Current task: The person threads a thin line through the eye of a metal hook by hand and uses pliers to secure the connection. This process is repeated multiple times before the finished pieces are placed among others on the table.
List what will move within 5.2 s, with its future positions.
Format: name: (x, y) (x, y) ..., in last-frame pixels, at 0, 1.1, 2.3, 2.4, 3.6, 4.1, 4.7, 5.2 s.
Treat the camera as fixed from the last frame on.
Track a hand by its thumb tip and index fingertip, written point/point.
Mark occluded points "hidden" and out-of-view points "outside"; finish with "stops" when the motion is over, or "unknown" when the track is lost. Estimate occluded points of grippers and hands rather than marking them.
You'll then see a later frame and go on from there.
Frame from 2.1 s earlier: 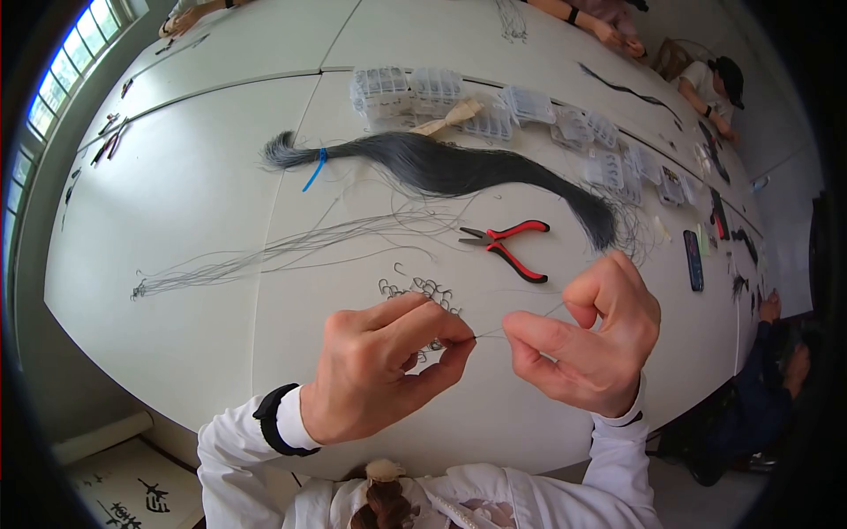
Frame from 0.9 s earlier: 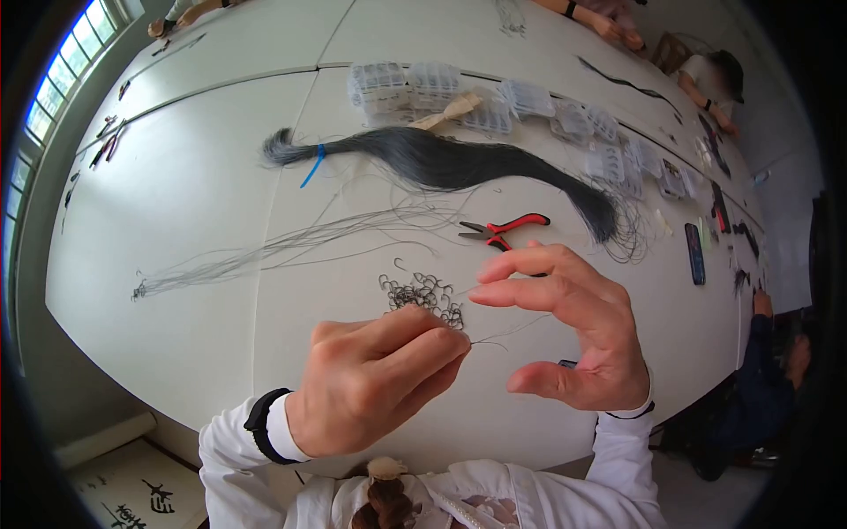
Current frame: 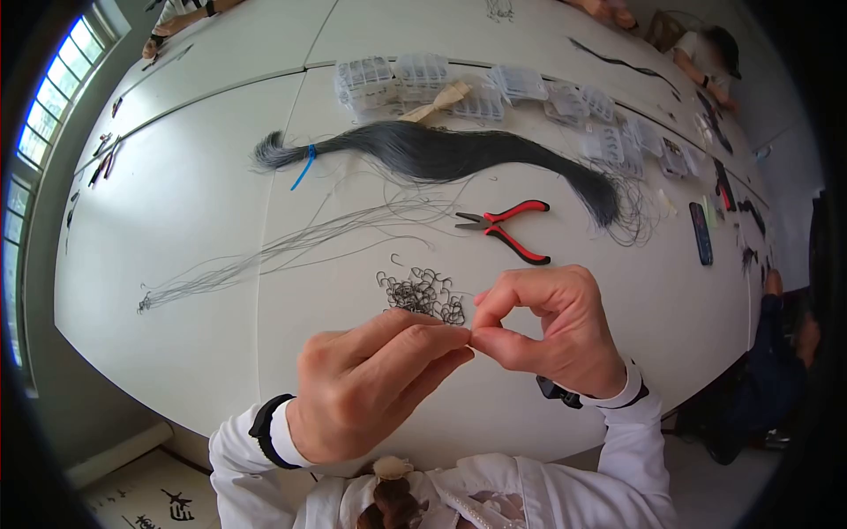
small metal fishing hook: hidden hidden (463, 352) (464, 356) (465, 338) (448, 327) (460, 338) (442, 315)
single strand of thin dark line: (470, 331) (463, 329) (487, 327) (483, 329) (478, 336) (457, 329) (465, 366) (473, 311)
left hand: (462, 354)/(457, 334) (439, 337)/(442, 335) (432, 354)/(439, 351) (432, 358)/(438, 355) (431, 347)/(447, 343) (425, 334)/(416, 332) (442, 344)/(434, 347) (427, 337)/(413, 331)
right hand: (479, 337)/(481, 338) (471, 332)/(471, 333) (515, 306)/(518, 300) (510, 305)/(515, 301) (516, 346)/(503, 335) (479, 354)/(472, 336) (481, 337)/(478, 327) (503, 348)/(543, 315)

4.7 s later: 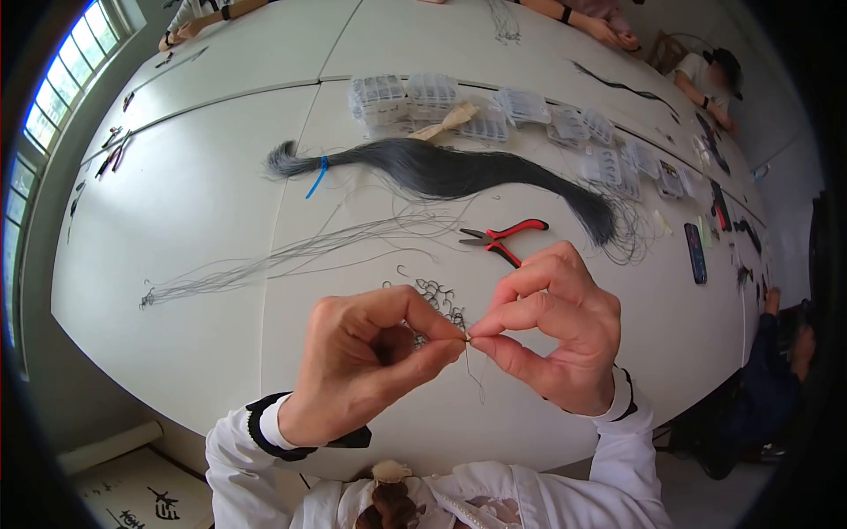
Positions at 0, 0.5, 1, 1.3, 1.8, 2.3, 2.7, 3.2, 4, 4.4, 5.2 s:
small metal fishing hook: (466, 339) (451, 317) (449, 317) (460, 328) (473, 349) (466, 339) (460, 331) (466, 335) (468, 336) (459, 334) (456, 329)
single strand of thin dark line: (470, 364) (479, 313) (478, 313) (477, 333) (492, 358) (498, 367) (477, 328) (480, 332) (470, 330) (471, 328) (477, 332)
left hand: (449, 343)/(442, 346) (436, 336)/(423, 331) (435, 333)/(422, 332) (429, 336)/(439, 333) (449, 356)/(455, 350) (446, 356)/(455, 353) (431, 343)/(438, 334) (438, 348)/(445, 339) (443, 352)/(449, 343) (428, 347)/(434, 343) (430, 340)/(428, 339)
right hand: (485, 339)/(484, 327) (506, 344)/(542, 315) (470, 344)/(466, 335) (488, 363)/(480, 355) (473, 338)/(483, 325) (471, 350)/(473, 340) (480, 340)/(488, 310) (476, 346)/(482, 326) (480, 337)/(485, 325) (471, 341)/(482, 321) (481, 352)/(469, 357)

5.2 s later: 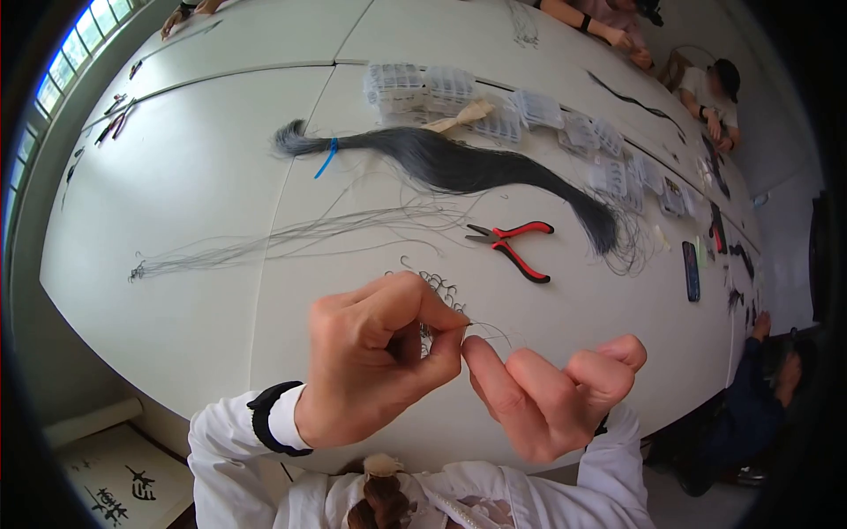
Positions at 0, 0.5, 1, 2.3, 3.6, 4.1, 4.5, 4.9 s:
small metal fishing hook: (470, 324) (479, 340) (486, 344) (472, 331) (477, 334) (466, 319) (470, 319) (481, 339)
single strand of thin dark line: (491, 328) (476, 329) (498, 351) (487, 348) (476, 350) (481, 320) (487, 327) (479, 328)
left hand: (441, 334)/(442, 332) (454, 349)/(454, 346) (460, 349)/(458, 349) (446, 344)/(443, 334) (456, 344)/(448, 341) (451, 322)/(439, 323) (452, 325)/(442, 326) (461, 346)/(455, 343)
right hand: (491, 349)/(483, 353) (513, 336)/(512, 320) (495, 329)/(509, 314) (489, 348)/(492, 331) (489, 335)/(497, 327) (478, 342)/(493, 325) (496, 351)/(480, 341) (515, 340)/(511, 323)

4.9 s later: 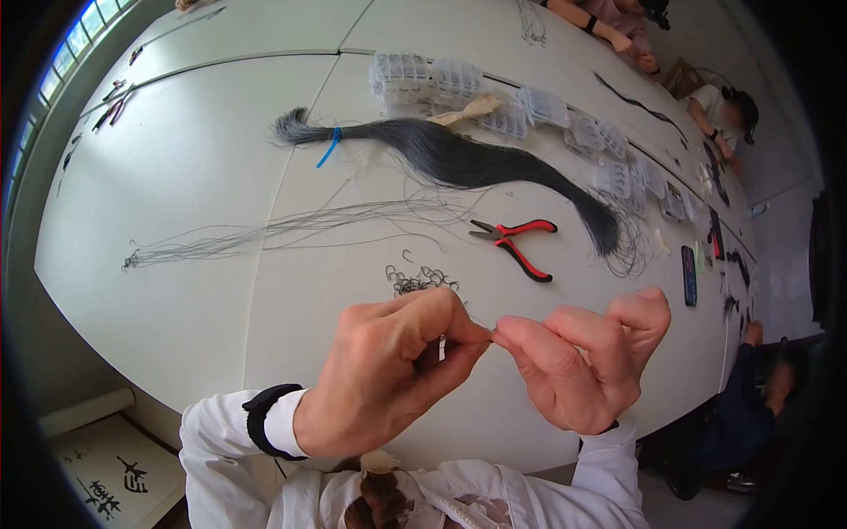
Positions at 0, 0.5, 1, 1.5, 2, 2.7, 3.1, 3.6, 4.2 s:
small metal fishing hook: (491, 340) (495, 340) (483, 332) (476, 313) (481, 326) (490, 341) (493, 344) stops
single strand of thin dark line: (488, 328) (490, 328) (512, 364) (483, 325) (499, 345) (489, 331) (490, 326) (491, 325) (506, 349)
left hand: (470, 346)/(464, 343) (467, 344)/(464, 344) (464, 344)/(456, 346) (454, 324)/(444, 322) (452, 337)/(454, 329) (448, 347)/(466, 349) (462, 352)/(471, 346) stops
right hand: (524, 341)/(523, 324) (509, 328)/(518, 319) (484, 349)/(484, 341) (500, 344)/(505, 347) (508, 387)/(530, 361) (495, 345)/(503, 337) (503, 348)/(513, 335) (501, 352)/(509, 334) (510, 351)/(512, 335)

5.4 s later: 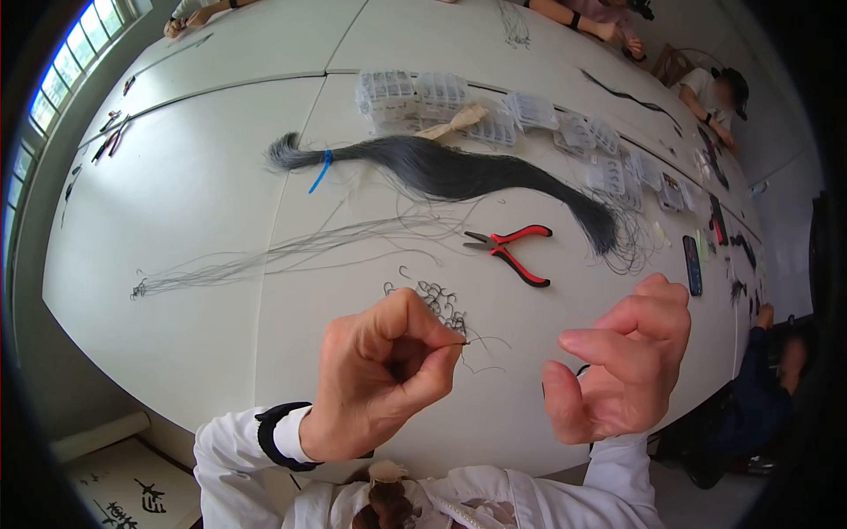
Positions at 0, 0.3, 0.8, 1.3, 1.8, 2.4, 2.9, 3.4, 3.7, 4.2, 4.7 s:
small metal fishing hook: (464, 344) (471, 351) (467, 338) (468, 340) (483, 357) (474, 342) (470, 340) (470, 343) (475, 356) (473, 353) (479, 363)
single strand of thin dark line: (487, 343) (475, 367) (490, 337) (489, 340) (473, 337) (494, 371) (493, 353) (486, 354) (470, 345) (469, 343) (474, 352)
left hand: (448, 356)/(437, 351) (453, 360)/(444, 357) (447, 345)/(443, 345) (450, 347)/(444, 350) (456, 366)/(451, 362) (448, 349)/(444, 350) (452, 356)/(447, 345) (440, 350)/(437, 352) (451, 364)/(440, 364) (445, 366)/(434, 366) (458, 372)/(450, 374)
right hand: (549, 352)/(561, 330) (488, 357)/(490, 339) (482, 376)/(496, 356) (499, 376)/(491, 362) (519, 357)/(508, 335) (484, 347)/(490, 336) (477, 351)/(485, 342) (493, 378)/(479, 369) (510, 361)/(497, 345) (491, 363)/(498, 360) (490, 349)/(494, 337)

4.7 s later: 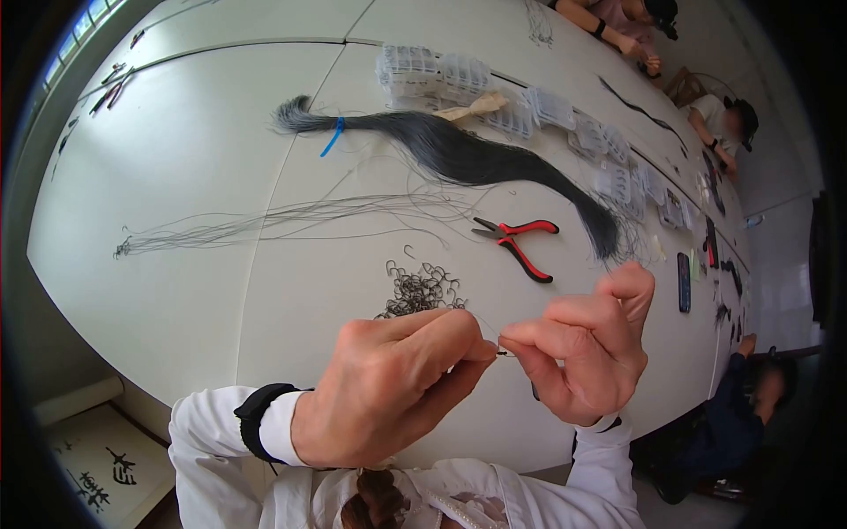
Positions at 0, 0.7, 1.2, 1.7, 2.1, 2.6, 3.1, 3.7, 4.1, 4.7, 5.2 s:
small metal fishing hook: (502, 353) (496, 340) (492, 333) (499, 345) (500, 335) (489, 329) (489, 334) (498, 351) (490, 337) (492, 340) (499, 356)
single strand of thin dark line: (496, 341) (486, 326) (489, 338) (489, 322) (492, 326) (525, 345) (510, 346) (494, 335) (480, 320) (495, 347) (498, 346)
left hand: (478, 361)/(473, 363) (465, 351)/(465, 354) (460, 339)/(463, 339) (472, 351)/(462, 349) (460, 347)/(462, 347) (453, 342)/(450, 343) (460, 346)/(452, 346) (466, 363)/(467, 362) (457, 347)/(451, 350) (461, 354)/(457, 352) (465, 369)/(459, 365)
right hand: (510, 339)/(520, 327) (484, 359)/(493, 343) (513, 348)/(504, 354) (510, 338)/(528, 321) (498, 334)/(509, 324) (479, 348)/(494, 335) (518, 371)/(509, 355) (509, 334)/(519, 320) (483, 347)/(495, 335) (515, 368)/(514, 352) (511, 346)/(522, 328)

